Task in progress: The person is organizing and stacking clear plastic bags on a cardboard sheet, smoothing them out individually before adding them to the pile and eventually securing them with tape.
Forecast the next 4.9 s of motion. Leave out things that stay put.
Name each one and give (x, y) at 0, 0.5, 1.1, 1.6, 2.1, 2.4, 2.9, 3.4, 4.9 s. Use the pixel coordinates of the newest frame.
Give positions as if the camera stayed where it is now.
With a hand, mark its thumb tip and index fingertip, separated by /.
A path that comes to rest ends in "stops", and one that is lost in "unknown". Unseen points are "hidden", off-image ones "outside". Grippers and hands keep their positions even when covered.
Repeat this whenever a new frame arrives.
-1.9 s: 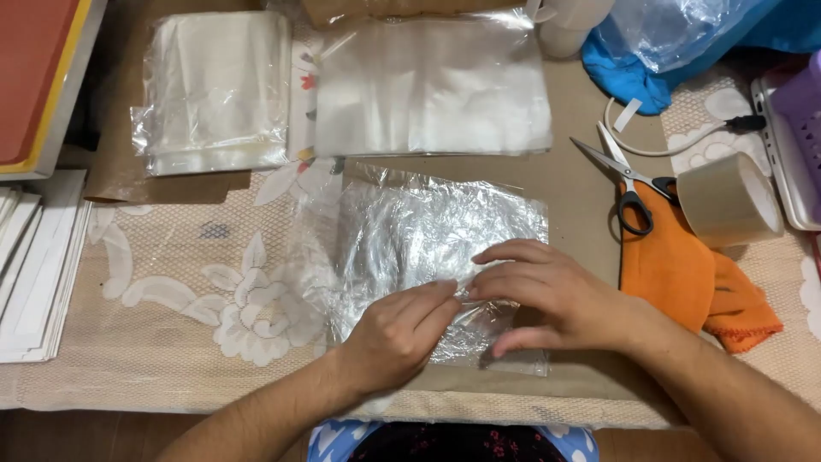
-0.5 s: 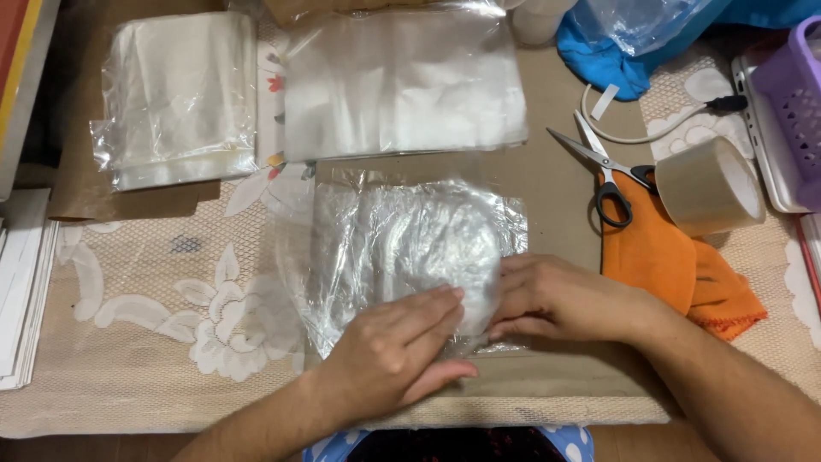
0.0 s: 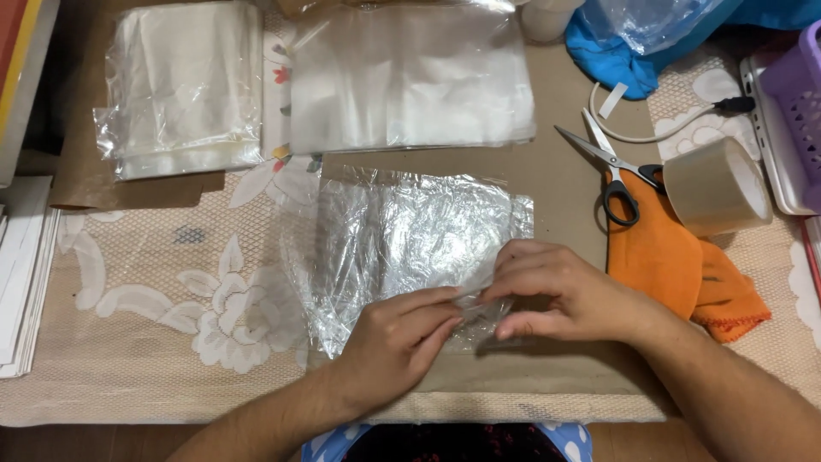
clear plastic bag: (417, 259) (413, 254) (404, 254) (406, 249) (409, 245) (405, 245) (429, 267) (430, 281) (389, 98)
left hand: (456, 325)/(465, 313) (341, 229)/(305, 194) (424, 283)/(425, 298) (441, 302)/(456, 289) (436, 277)/(426, 258) (449, 306)/(454, 286) (493, 419)/(515, 296) (475, 217)/(486, 170) (290, 90)/(264, 57)
right hand: (497, 342)/(476, 305) (531, 239)/(547, 225) (492, 328)/(478, 315) (491, 286)/(481, 272) (495, 254)/(492, 253) (491, 256)/(496, 245) (515, 223)/(481, 222) (481, 246)/(482, 219) (485, 72)/(509, 52)

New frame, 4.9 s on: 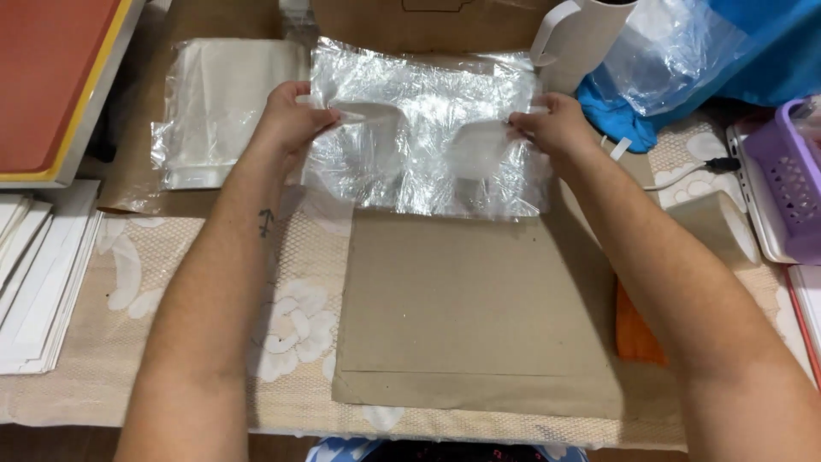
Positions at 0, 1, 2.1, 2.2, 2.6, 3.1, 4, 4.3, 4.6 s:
clear plastic bag: (423, 132) (442, 110) (437, 114) (437, 114) (437, 114) (437, 114) hidden hidden hidden
clear plastic bag: hidden hidden (588, 173) (525, 232) (431, 304) (432, 291) (438, 126) (426, 119) (433, 118)
left hand: (337, 118)/(315, 88) (431, 142)/(424, 96) (390, 195)/(456, 185) (433, 254)/(434, 231) (356, 285)/(324, 226) (362, 265)/(348, 200) (332, 110)/(331, 109) (331, 79)/(316, 70) (385, 124)/(369, 102)
right hand: (511, 117)/(530, 102) (623, 27)/outside (514, 277)/(495, 241) (458, 336)/(437, 304) (462, 340)/(484, 246) (520, 240)/(519, 216) (549, 89)/(538, 88) (516, 85)/(510, 85) (498, 121)/(506, 105)

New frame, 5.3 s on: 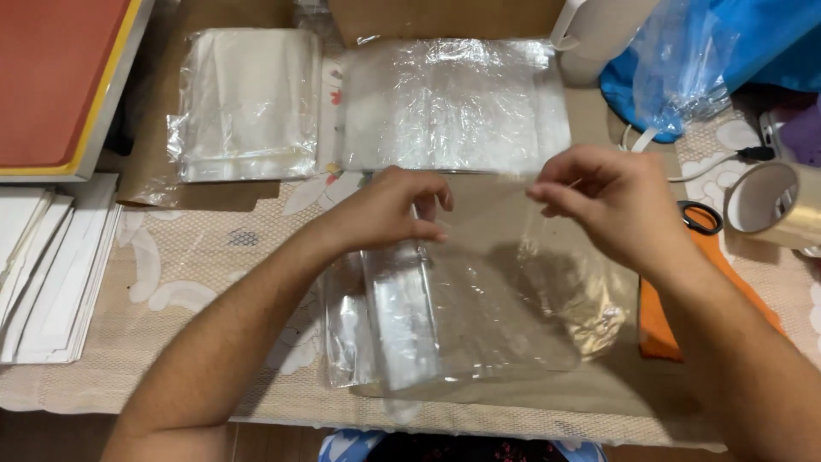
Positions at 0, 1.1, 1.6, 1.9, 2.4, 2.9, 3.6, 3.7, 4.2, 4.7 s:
clear plastic bag: (494, 280) (440, 108) (443, 106) (446, 101) (450, 106) (452, 113) stops
clear plastic bag: (402, 318) (402, 318) (402, 318) (402, 318) (402, 318) (402, 318) (421, 295) (449, 278) (438, 287) (446, 282)
left hand: (445, 241)/(446, 214) (353, 108)/(360, 90) (371, 131)/(357, 79) (416, 94)/(421, 53) (448, 120)/(431, 78) (405, 208)/(395, 182) (434, 225)/(421, 139) (436, 243)/(415, 133) (413, 229)/(411, 219) (369, 245)/(372, 234)
right hand: (532, 196)/(535, 191) (537, 62)/(549, 71) (540, 74)/(540, 79) (521, 66)/(491, 56) (468, 99)/(495, 70) (461, 179)/(475, 159) (433, 258)/(428, 244) (473, 231)/(469, 228) (463, 321)/(497, 192) (545, 227)/(537, 226)

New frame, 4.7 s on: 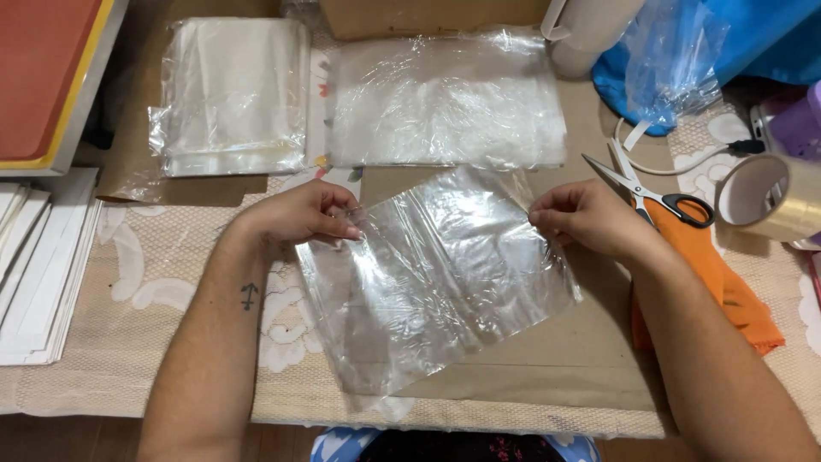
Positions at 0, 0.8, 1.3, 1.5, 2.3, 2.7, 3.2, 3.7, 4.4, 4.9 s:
clear plastic bag: (439, 276) (463, 266) (550, 172) (588, 117) (432, 103) (441, 105) (442, 103) (442, 103) (442, 103) hidden
clear plastic bag: hidden hidden (441, 290) (441, 290) (441, 290) (441, 290) (438, 283) (428, 284) (429, 289) (443, 128)
left hand: (359, 238)/(363, 227) (328, 252)/(330, 247) (427, 227)/(421, 105) (392, 156)/(386, 144) (354, 106)/(343, 66) (360, 104)/(343, 79) (351, 265)/(353, 226) (326, 251)/(329, 244) (389, 268)/(384, 177) (331, 143)/(329, 129)
right hand: (539, 219)/(531, 219) (580, 193)/(563, 191) (645, 127)/(633, 123) outside/(644, 36) (529, 63)/(539, 75) (543, 65)/(549, 77) (514, 232)/(537, 169) (525, 227)/(533, 192) (491, 225)/(490, 219) (541, 86)/(539, 78)

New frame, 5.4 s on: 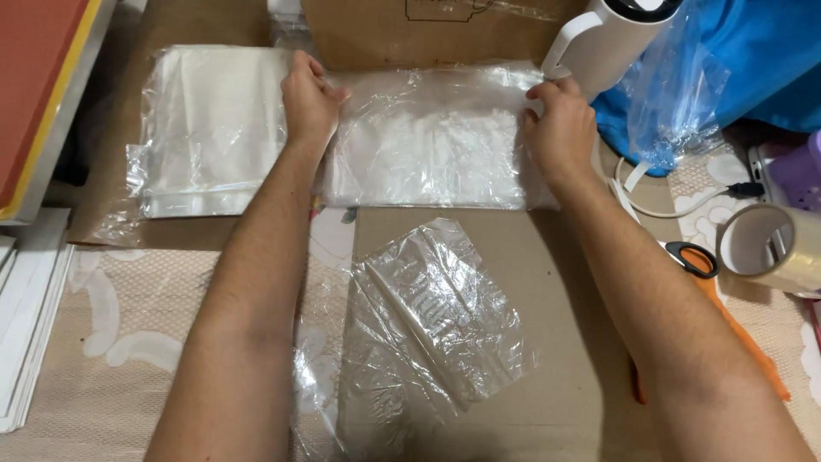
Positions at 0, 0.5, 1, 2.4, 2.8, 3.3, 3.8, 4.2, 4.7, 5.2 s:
clear plastic bag: (417, 331) (401, 345) (450, 281) (453, 149) stops
clear plastic bag: hidden hidden hidden (724, 85) (567, 263) (471, 270) (390, 296) (444, 370) (514, 184) (470, 349)
clear plastic bag: hidden hidden hidden hidden (631, 297) (554, 315) (603, 311) (627, 293) stops
left hand: (342, 94)/(321, 78) (387, 316)/(364, 267) (351, 297)/(363, 242) (406, 95)/(386, 50) (492, 277)/(520, 203) (388, 261)/(396, 256) (353, 272)/(360, 275) (394, 260)/(382, 306) (421, 434)/(439, 264) (349, 345)/(359, 330)
right hand: (530, 112)/(532, 96) (427, 312)/(405, 228) (504, 190)/(502, 183) (767, 54)/(768, 48) (644, 252)/(623, 227) (579, 258)/(563, 265) (630, 296)/(674, 222) (516, 273)/(520, 260) (652, 131)/(633, 117) (550, 293)/(529, 231)

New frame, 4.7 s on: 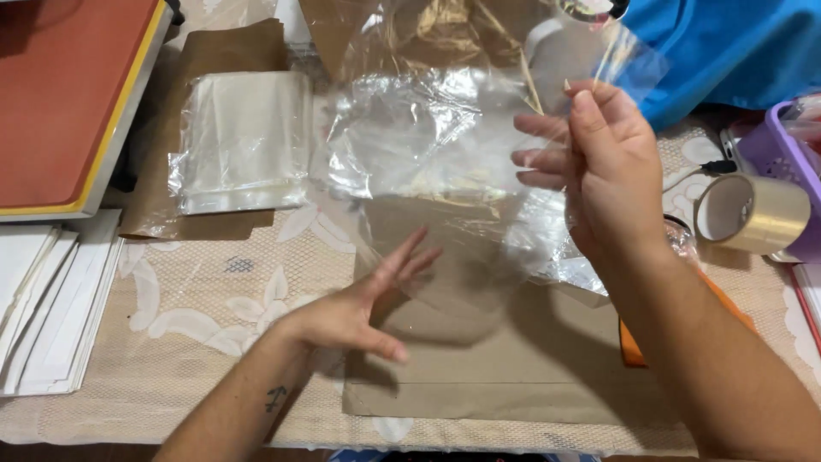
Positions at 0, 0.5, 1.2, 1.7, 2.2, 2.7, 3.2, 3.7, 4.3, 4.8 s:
clear plastic bag: (468, 141) (455, 304) (436, 351) (428, 353) (406, 266) (420, 137) (432, 140) stops
clear plastic bag: (571, 250) (571, 250) (571, 250) (571, 250) (571, 250) (571, 250) (571, 250) (583, 231) (573, 284) (569, 203)
left hand: (405, 358)/(422, 226) (352, 315)/(362, 304) (367, 305)/(376, 294) (373, 315)/(376, 304) (298, 247)/(291, 180) (330, 140)/(312, 78) (360, 147)/(352, 102) (516, 301)/(532, 248) (487, 271)/(440, 184) (459, 259)/(443, 221)
right hand: (580, 96)/(570, 89) (521, 249)/(508, 206) (483, 329)/(473, 297) (475, 313)/(456, 205) (517, 248)/(514, 242) (498, 148)/(506, 94) (518, 123)/(517, 85) (548, 312)/(547, 224) (566, 200)/(561, 200) (627, 148)/(616, 154)

